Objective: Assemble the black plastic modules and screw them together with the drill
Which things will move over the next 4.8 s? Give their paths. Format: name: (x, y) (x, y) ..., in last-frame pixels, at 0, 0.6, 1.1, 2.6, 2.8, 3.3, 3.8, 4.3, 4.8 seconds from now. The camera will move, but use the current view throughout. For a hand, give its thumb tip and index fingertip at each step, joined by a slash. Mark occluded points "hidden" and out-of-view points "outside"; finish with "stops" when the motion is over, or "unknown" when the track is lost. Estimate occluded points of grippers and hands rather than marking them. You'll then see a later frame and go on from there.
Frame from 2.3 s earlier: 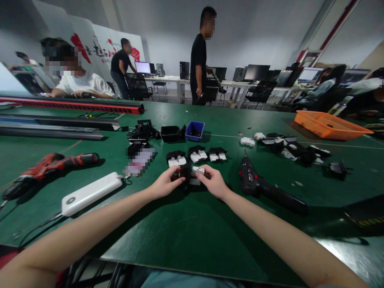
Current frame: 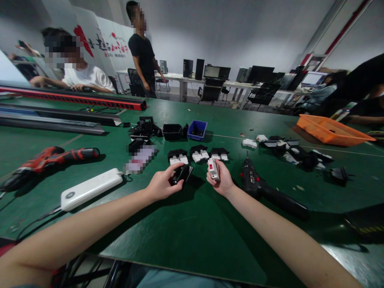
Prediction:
black plastic housing: (181, 174) (181, 174) (181, 171) (174, 173) (176, 173) (172, 173) (172, 172) (173, 173) (175, 176)
white breaker module: (213, 169) (212, 169) (208, 172) (168, 171) (171, 170) (176, 171) (177, 170) (178, 172) (182, 177)
small black plastic clip: hidden hidden hidden hidden (196, 177) (196, 178) (197, 172) (203, 168) (184, 185)
left hand: (181, 181)/(183, 164) (182, 181)/(183, 164) (179, 170)/(180, 162) (171, 163)/(180, 169) (172, 165)/(180, 166) (177, 181)/(180, 172) (177, 181)/(181, 171) (180, 184)/(182, 170) (184, 191)/(185, 173)
right hand: (214, 159)/(211, 165) (213, 160)/(211, 167) (210, 167)/(205, 165) (200, 180)/(201, 175) (201, 179)/(200, 175) (198, 180)/(196, 177) (201, 173)/(199, 177) (203, 172)/(203, 169) (188, 188)/(184, 185)

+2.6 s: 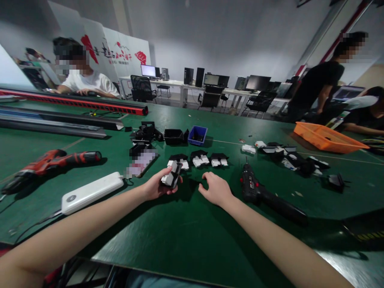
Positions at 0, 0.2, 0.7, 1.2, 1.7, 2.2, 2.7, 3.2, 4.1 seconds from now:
white breaker module: (170, 175) (172, 175) (178, 175) (178, 175) (179, 176) (183, 182) (182, 180) (180, 178) (173, 177)
small black plastic clip: hidden (197, 182) (196, 182) (198, 177) (204, 173) (185, 190) hidden hidden hidden
left hand: (173, 168)/(181, 174) (174, 169)/(181, 171) (178, 186)/(181, 176) (178, 185)/(182, 175) (181, 188)/(183, 174) (185, 196)/(186, 178) (185, 193)/(185, 179) (182, 187)/(183, 175) (174, 180)/(179, 175)
right hand: (200, 185)/(202, 180) (201, 184)/(200, 180) (198, 185)/(196, 182) (201, 178)/(199, 182) (203, 177)/(204, 174) (189, 193)/(185, 189) (189, 194)/(181, 188) (190, 199)/(180, 184) (199, 181)/(195, 172)

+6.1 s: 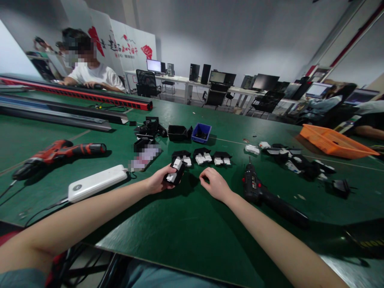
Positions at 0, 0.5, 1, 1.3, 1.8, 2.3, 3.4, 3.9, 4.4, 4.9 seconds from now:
white breaker module: (175, 170) (175, 170) (175, 170) (175, 171) (180, 172) (185, 176) (187, 180) (188, 183) (187, 180) (185, 176)
left hand: (176, 170)/(179, 168) (176, 171)/(180, 168) (177, 171)/(180, 168) (178, 172)/(181, 169) (184, 178)/(183, 167) (188, 187)/(186, 165) (188, 191)/(189, 168) (187, 194)/(190, 170) (188, 191)/(189, 168) (187, 187)/(187, 166)
right hand: (202, 178)/(201, 180) (203, 176)/(201, 177) (201, 179)/(198, 179) (200, 179)/(198, 180) (199, 178)/(198, 180) (191, 186)/(192, 188) (189, 190)/(193, 189) (189, 193)/(192, 190) (190, 188)/(194, 190) (192, 184)/(195, 187)

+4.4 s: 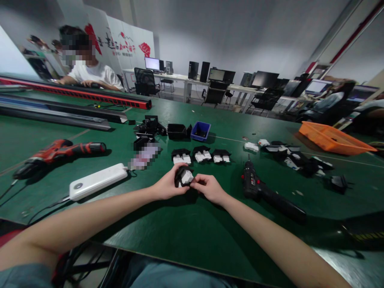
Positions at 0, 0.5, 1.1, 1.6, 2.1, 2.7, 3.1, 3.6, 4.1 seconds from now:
black plastic housing: (180, 174) (179, 171) (180, 173) (179, 173) (179, 172) (177, 170) (173, 164) stops
white breaker module: (187, 178) (185, 173) (187, 176) (186, 174) (186, 175) (183, 172) (178, 166) stops
black cordless drill: (258, 189) (258, 189) (258, 189) (258, 189) (258, 189) (258, 189) (257, 186) (281, 181) (247, 197)
left hand: (188, 188)/(188, 166) (187, 184)/(187, 163) (188, 186)/(188, 164) (187, 184)/(187, 163) (187, 186)/(185, 162) (186, 179)/(184, 163) (181, 171)/(180, 161) (184, 171)/(177, 159) (184, 171)/(178, 157)
right hand: (190, 185)/(194, 187) (192, 181)/(194, 184) (190, 184)/(193, 186) (191, 185)/(191, 185) (185, 185)/(186, 186) (222, 183)/(220, 174) (258, 193)/(257, 183) (272, 187)/(263, 177) (244, 201)/(234, 209)

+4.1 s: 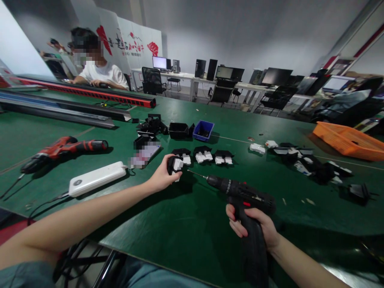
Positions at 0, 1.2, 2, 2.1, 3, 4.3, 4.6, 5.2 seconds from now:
black plastic housing: (172, 164) (174, 165) (175, 167) (175, 166) (176, 170) (173, 148) stops
white breaker module: (178, 165) (181, 166) (182, 168) (182, 167) (182, 172) (176, 154) (172, 155) (172, 155)
black cordless drill: (245, 206) (242, 208) (241, 209) (242, 210) (244, 212) (251, 207) (281, 192) (287, 176)
left hand: (182, 172)/(177, 157) (183, 175)/(179, 158) (183, 178)/(181, 158) (183, 178)/(181, 158) (182, 181)/(182, 160) (174, 164)/(176, 146) (179, 195)/(182, 195) (179, 195)/(183, 194)
right hand: (244, 209)/(232, 217) (241, 212)/(230, 221) (241, 214)/(229, 223) (242, 216)/(230, 223) (243, 215)/(232, 227) (247, 212)/(233, 217) (284, 200)/(267, 186) (274, 182)/(273, 174)

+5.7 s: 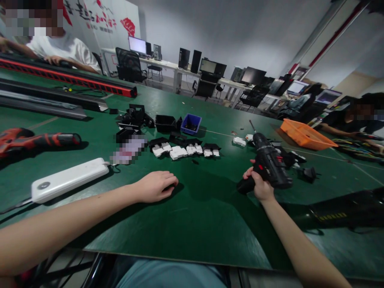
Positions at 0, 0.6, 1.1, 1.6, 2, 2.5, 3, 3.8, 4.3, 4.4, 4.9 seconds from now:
black cordless drill: (266, 164) (253, 175) (248, 178) (246, 181) (250, 179) stops
black plastic housing: (211, 147) (211, 147) (211, 147) (211, 147) (211, 147) (210, 146) (214, 145) (174, 178) (160, 162) (159, 161) (165, 163)
white breaker module: (211, 153) (211, 153) (211, 153) (211, 153) (211, 153) (211, 153) (211, 153) (211, 153) (211, 156) (212, 154) (183, 169)
left hand: (173, 188)/(176, 187) (173, 188)/(177, 187) (173, 189)/(177, 187) (172, 189)/(177, 187) (172, 189)/(176, 187) (172, 189)/(176, 187) (172, 188)/(176, 187) (171, 173)/(175, 165) (159, 156)/(164, 154) (158, 155)/(163, 154) (168, 158)/(170, 154)
right hand: (251, 170)/(249, 165) (255, 183)/(257, 173) (250, 183)/(253, 174) (252, 189)/(251, 175) (250, 172)/(251, 164) (204, 144)/(213, 143) (208, 143)/(213, 141) (171, 196)/(172, 169) (206, 159)/(215, 153) (209, 156)/(217, 152) (183, 180)/(186, 161)

